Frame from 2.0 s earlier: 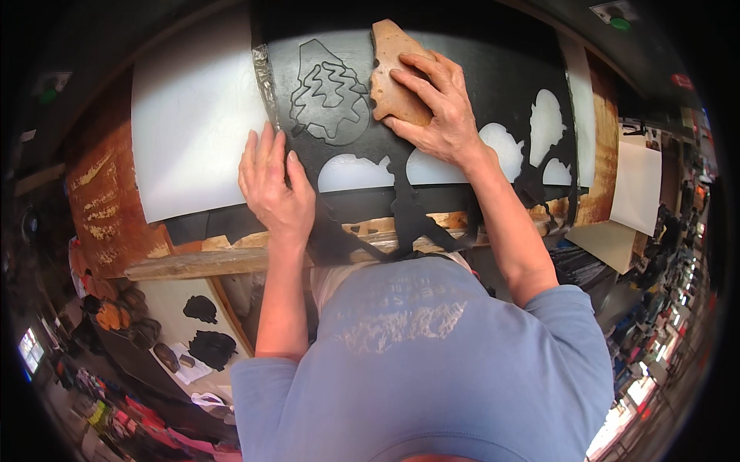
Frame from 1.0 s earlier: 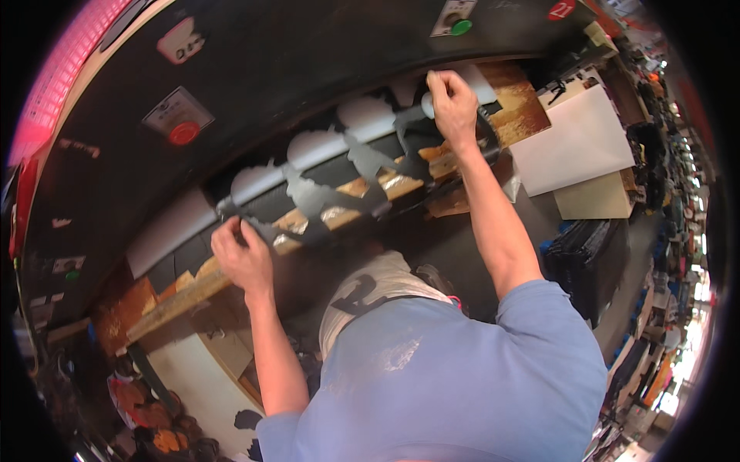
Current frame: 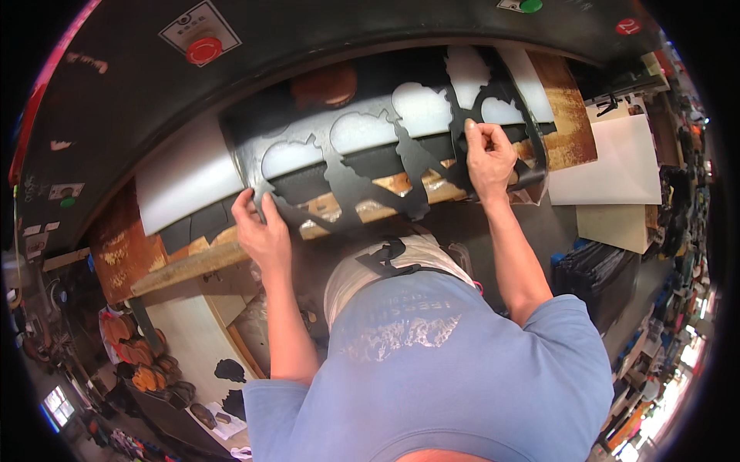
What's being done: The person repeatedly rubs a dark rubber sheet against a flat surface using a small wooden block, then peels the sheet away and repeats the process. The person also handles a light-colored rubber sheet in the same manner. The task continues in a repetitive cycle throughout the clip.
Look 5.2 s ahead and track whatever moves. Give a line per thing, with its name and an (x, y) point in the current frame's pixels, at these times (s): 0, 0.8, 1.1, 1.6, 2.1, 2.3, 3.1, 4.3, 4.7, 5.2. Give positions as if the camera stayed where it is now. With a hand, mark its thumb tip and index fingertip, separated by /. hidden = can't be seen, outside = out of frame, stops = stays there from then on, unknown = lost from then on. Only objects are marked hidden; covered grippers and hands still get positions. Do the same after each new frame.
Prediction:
wooden cutting die block: (324, 87) (384, 50) (382, 67) (385, 66) (385, 66) (385, 66) (385, 66) (445, 40) (429, 43) (445, 47)
black rubber sheet: (370, 104) (359, 90) (356, 93) (363, 99) (379, 113) (382, 121) (379, 116) (374, 82) stops
white cutting board: (187, 179) (179, 158) (177, 158) (185, 170) (185, 186) (186, 198) (186, 183) (179, 138) stops
worn wooden sliding tray: (364, 206) (366, 209) (368, 212) (365, 209) (378, 200) (380, 202) (385, 201) (392, 202) stops
left hand: (264, 195)/(249, 191) (260, 196)/(249, 192) (258, 197)/(249, 192) (268, 207)/(254, 197) (258, 191)/(241, 187) (246, 186)/(238, 191) (244, 196)/(245, 209) (328, 90)/(320, 71) (322, 87)/(319, 73) (320, 86)/(319, 75)
right hand: (467, 122)/(471, 131) (383, 83)/(379, 38) (390, 93)/(378, 52) (404, 71)/(409, 38) (518, 52)/(515, 58) (489, 109)/(493, 118) (481, 149)/(491, 162) (441, 75)/(449, 24) (425, 63)/(435, 24) (462, 38)/(462, 4)

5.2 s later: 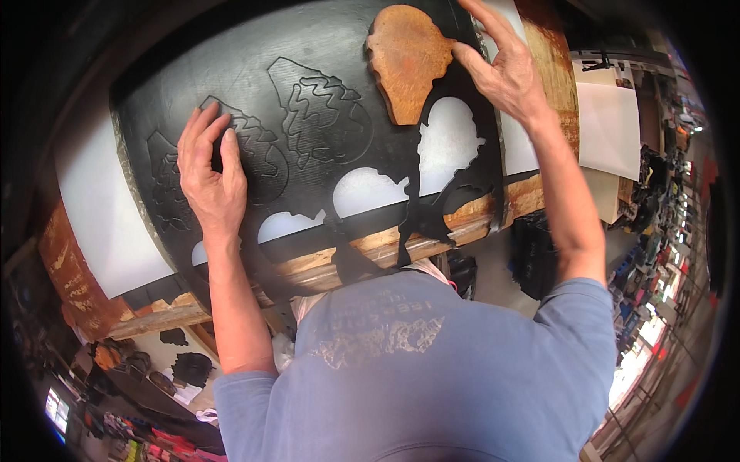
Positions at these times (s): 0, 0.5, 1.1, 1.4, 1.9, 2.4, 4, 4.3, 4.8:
wooden cutting die block: (408, 58) (393, 68) (397, 66) (397, 66) hidden hidden (395, 95) (453, 89) (254, 51)
black rubber sheet: (306, 104) (306, 104) (306, 104) (296, 102) (309, 153) (309, 141) (297, 138) stops
white cutting board: (102, 208) (102, 208) (102, 208) (109, 235) (124, 265) (136, 289) (102, 229) stops
worn wooden sliding tray: (324, 268) (324, 268) (324, 268) (333, 255) (346, 227) (346, 217) (333, 264) stops
left hand: (229, 133)/(226, 116) (230, 132)/(228, 117) (251, 221)/(252, 212) (329, 242)/(322, 252) (321, 224)/(311, 234) (333, 190)/(315, 199) (280, 260)/(279, 253) (152, 181)/(132, 171) (143, 183)/(138, 167)
right hand: (438, 48)/outside (392, 93)/(407, 35) (415, 128)/(452, 68) (451, 97)/(459, 76) (539, 119)/(535, 115) (460, 175)/(464, 178) (377, 133)/(404, 70) (440, 87)/(451, 40) (235, 99)/(245, 24)

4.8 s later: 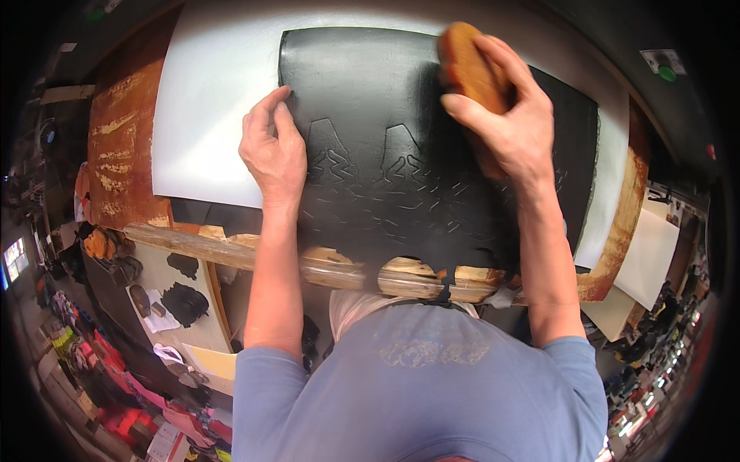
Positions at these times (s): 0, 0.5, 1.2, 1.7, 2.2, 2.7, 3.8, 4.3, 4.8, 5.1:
wooden cutting die block: (472, 72) (357, 74) (347, 78) (332, 80) (332, 80) (332, 80) (332, 80) (344, 55) (424, 84) (423, 89)
black rubber sheet: (422, 144) (422, 144) (422, 144) (422, 144) (443, 146) (438, 160) (420, 171) stops
white cutting board: (208, 121) (208, 121) (208, 121) (208, 121) (202, 160) (204, 210) (204, 124) stops
worn wooden sliding tray: (393, 277) (393, 277) (393, 277) (393, 277) (412, 238) (429, 238) (388, 278) stops
left hand: (280, 105)/(281, 88) (312, 104)/(310, 75) (297, 101)/(300, 78) (310, 214)/(316, 204) (376, 240)/(377, 240) (386, 236)/(380, 239) (302, 151)/(302, 141) (293, 136)/(289, 108) (296, 152)/(293, 124) (299, 157)/(297, 130)
right hand: (449, 100)/(477, 45) (363, 77)/(384, 37) (374, 143)/(374, 68) (477, 175)/(489, 154) (659, 207)/(643, 200) (547, 220)/(542, 221) (361, 133)/(393, 75) (327, 99)/(361, 31) (401, 108)/(431, 66) (400, 112)/(430, 67)

